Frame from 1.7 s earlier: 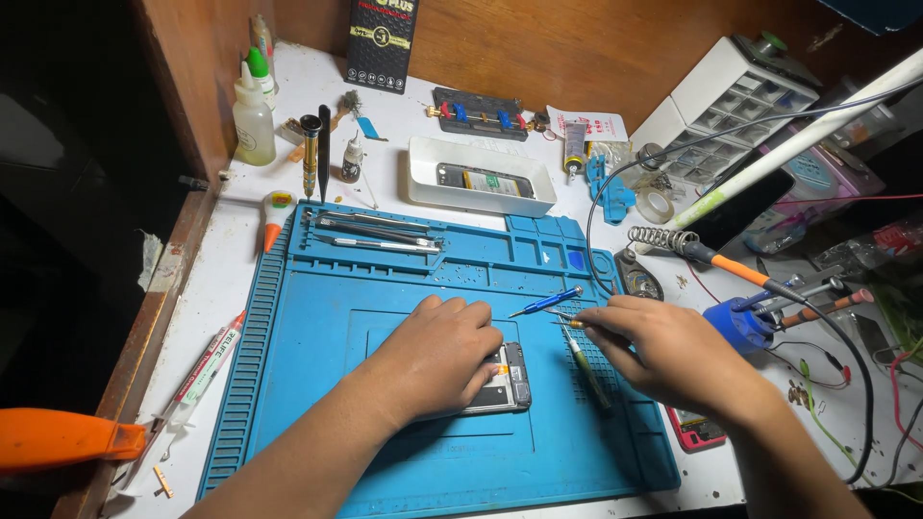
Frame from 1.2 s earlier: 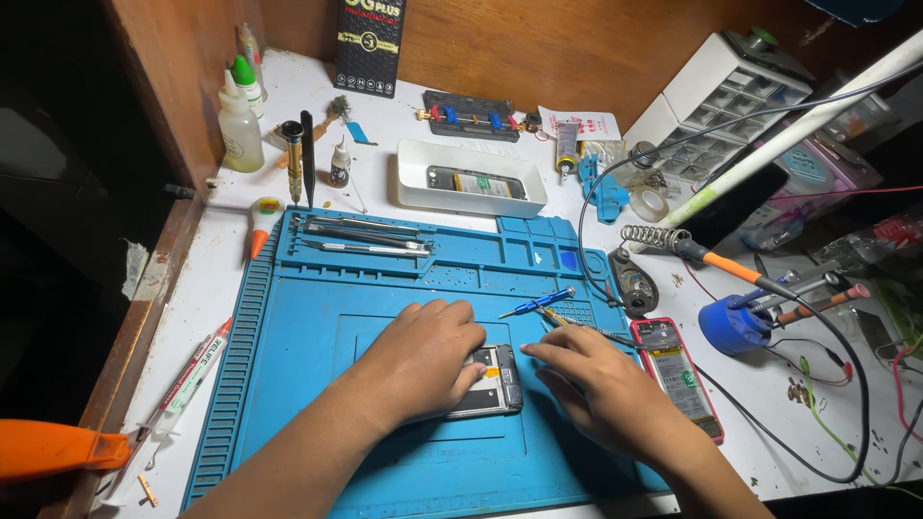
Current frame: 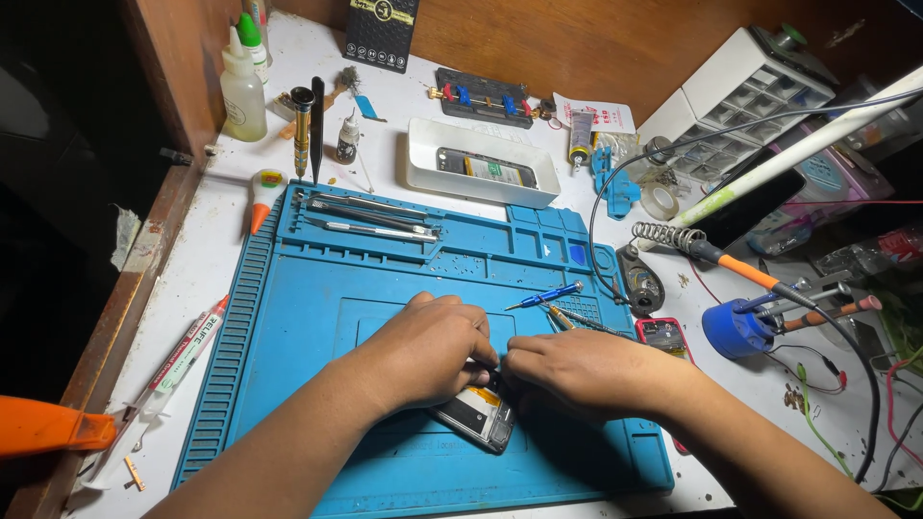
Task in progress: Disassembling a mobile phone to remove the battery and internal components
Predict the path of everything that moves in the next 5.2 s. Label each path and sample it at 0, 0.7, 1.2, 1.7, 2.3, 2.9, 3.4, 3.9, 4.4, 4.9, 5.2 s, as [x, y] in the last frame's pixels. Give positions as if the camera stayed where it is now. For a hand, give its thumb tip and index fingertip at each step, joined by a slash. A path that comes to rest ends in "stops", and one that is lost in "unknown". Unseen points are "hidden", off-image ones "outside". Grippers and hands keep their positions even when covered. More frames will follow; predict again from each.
grey opened phone frame with orange flex cable: [464, 407] [465, 407] [464, 410] [460, 410] [466, 394] [532, 373] [535, 371] [526, 371] [575, 379] [559, 194] [505, 171]
left hand: [485, 378]/[496, 374] [486, 381]/[495, 374] [488, 381]/[496, 374] [485, 379]/[494, 376] [466, 296]/[470, 285] [504, 307]/[506, 318] [493, 319]/[492, 316] [507, 330]/[499, 315] [525, 367]/[513, 372] [487, 296]/[487, 243] [486, 312]/[493, 275]
right hand: [542, 380]/[507, 375] [533, 371]/[502, 374] [531, 374]/[499, 382] [542, 380]/[501, 382] [469, 464]/[501, 363] [564, 384]/[561, 353] [582, 389]/[559, 361] [563, 399]/[558, 367] [624, 423]/[622, 408] [606, 200]/[595, 199] [552, 147]/[549, 165]

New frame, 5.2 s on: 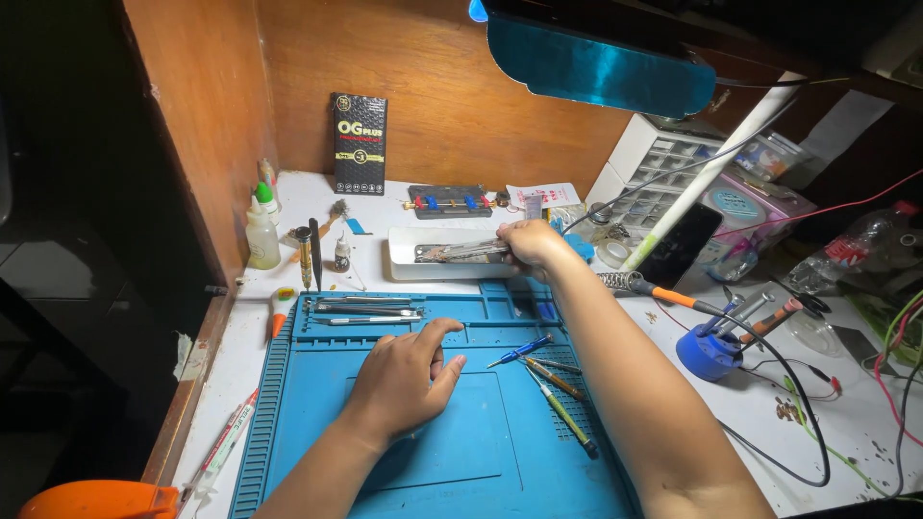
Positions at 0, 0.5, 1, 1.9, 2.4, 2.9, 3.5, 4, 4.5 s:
red phone with exposed battery: [652, 417] [652, 417] [660, 408] [668, 412] [496, 437] [484, 420] [490, 430] [488, 434] [484, 436]
left hand: [458, 364]/[460, 334] [459, 368]/[461, 340] [460, 365]/[458, 340] [460, 369]/[460, 342] [470, 382]/[468, 375] [462, 348]/[461, 351] [474, 359]/[467, 361] stops
right hand: [500, 227]/[500, 242] [565, 296]/[554, 283] [643, 441]/[688, 392] [686, 405]/[675, 393] [517, 423]/[508, 420] [508, 442]/[493, 407] [509, 424]/[485, 400] [513, 423]/[496, 391] [507, 428]/[493, 399]

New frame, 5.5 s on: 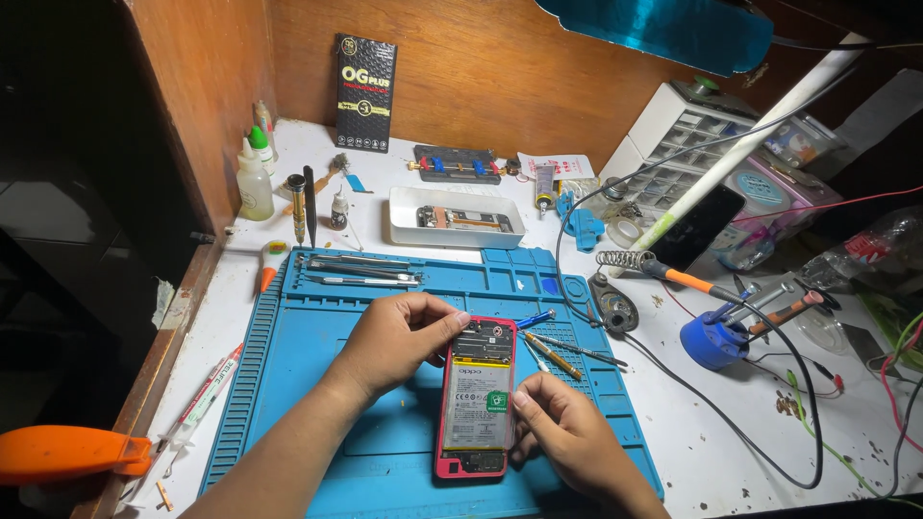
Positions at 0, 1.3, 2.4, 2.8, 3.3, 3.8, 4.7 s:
red phone with exposed battery: [477, 398] [490, 393] [491, 395] [491, 395] [509, 391] [511, 404] [512, 407]
left hand: [466, 316]/[465, 326] [453, 353]/[459, 323] [451, 357]/[461, 357] [462, 355]/[467, 352] [468, 357]/[488, 351] [481, 393]/[479, 403] [465, 389]/[490, 397]
right hand: [515, 398]/[514, 413] [528, 395]/[526, 403] [532, 390]/[529, 398] [531, 392]/[531, 397] [552, 380]/[548, 393] [542, 384]/[541, 393] [535, 385]/[536, 397]

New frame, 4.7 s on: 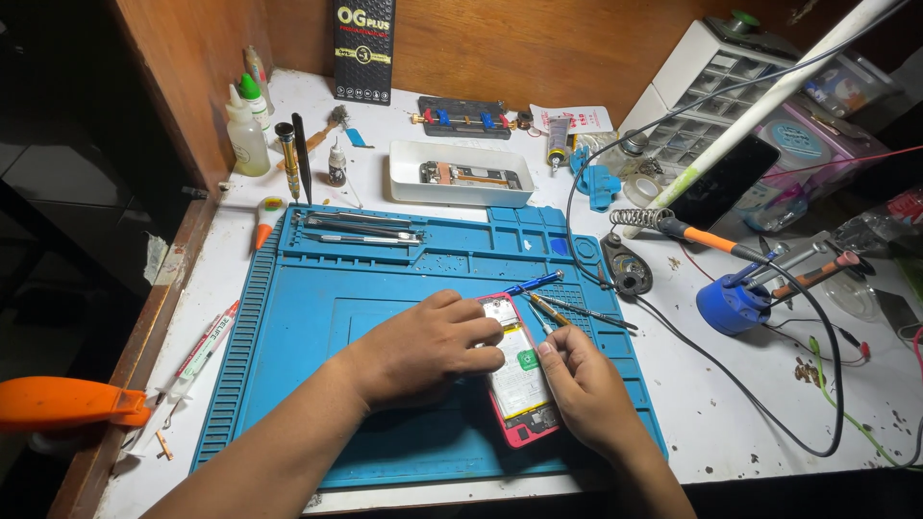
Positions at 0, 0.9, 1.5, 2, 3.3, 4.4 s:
red phone with exposed battery: [516, 371] [474, 381] stops
gold screwdriver: [549, 311] [549, 311] [565, 280] [546, 261] [538, 261] [573, 346]
left hand: [466, 352]/[491, 361] [444, 334]/[431, 333] [424, 301]/[431, 304] [434, 310]/[437, 301] [495, 319]/[499, 316] [455, 300]/[458, 300]
right hand: [540, 349]/[541, 361] [583, 330]/[580, 316] [582, 295]/[570, 277] [579, 241]/[566, 249] [543, 255]/[537, 218] [553, 359]/[569, 353]

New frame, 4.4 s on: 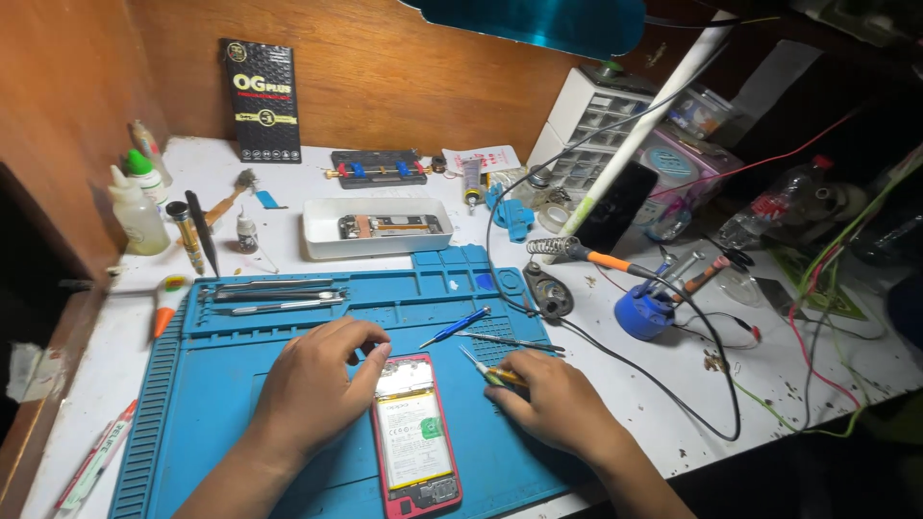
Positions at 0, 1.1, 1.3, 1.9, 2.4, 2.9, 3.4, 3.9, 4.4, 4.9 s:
gold screwdriver: [505, 376] [728, 291] [717, 294] [693, 301] stops
green screwdriver: [492, 379] [492, 379] [492, 379] [492, 379] [517, 402] [549, 370] [621, 377] [774, 296] [700, 299] [690, 298]
right hand: [489, 392]/[505, 383] [714, 293]/[714, 289] [702, 298]/[699, 297] [787, 314]/[795, 305] [523, 438]/[539, 420] [558, 391]/[559, 390] [652, 398]/[656, 386] [807, 280]/[810, 269] [715, 285]/[719, 274] [705, 280]/[708, 269]

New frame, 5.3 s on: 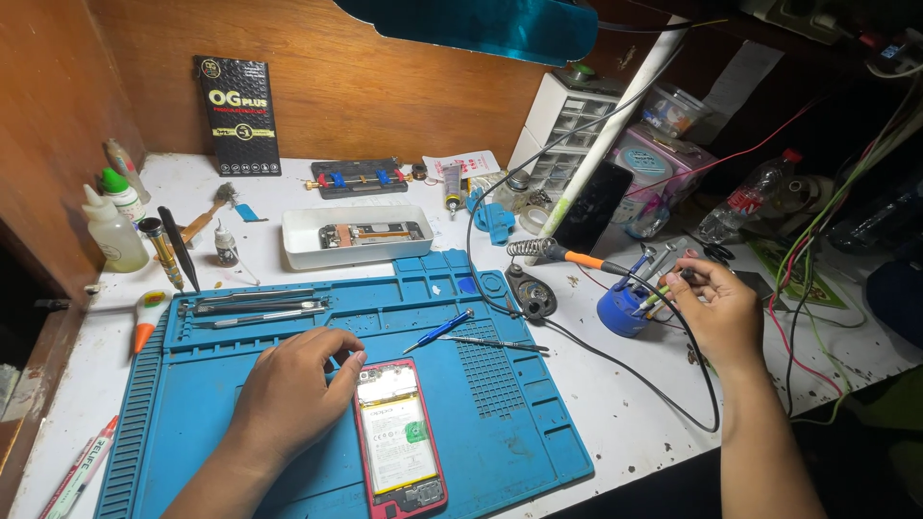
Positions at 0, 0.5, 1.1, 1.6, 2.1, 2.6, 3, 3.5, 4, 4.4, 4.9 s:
blue screwdriver: [441, 330] [441, 330] [441, 330] [423, 332] [458, 318] [449, 329] [441, 342] [440, 342] [439, 344] stops
right hand: [672, 278]/[676, 264] [669, 279]/[678, 265] [515, 334]/[502, 311] [452, 325]/[436, 318] [470, 311]/[460, 311] [456, 325]/[452, 329] [435, 352]/[431, 310] [432, 353]/[428, 308] [425, 358]/[425, 310] [421, 364]/[439, 341] [427, 367]/[434, 339]

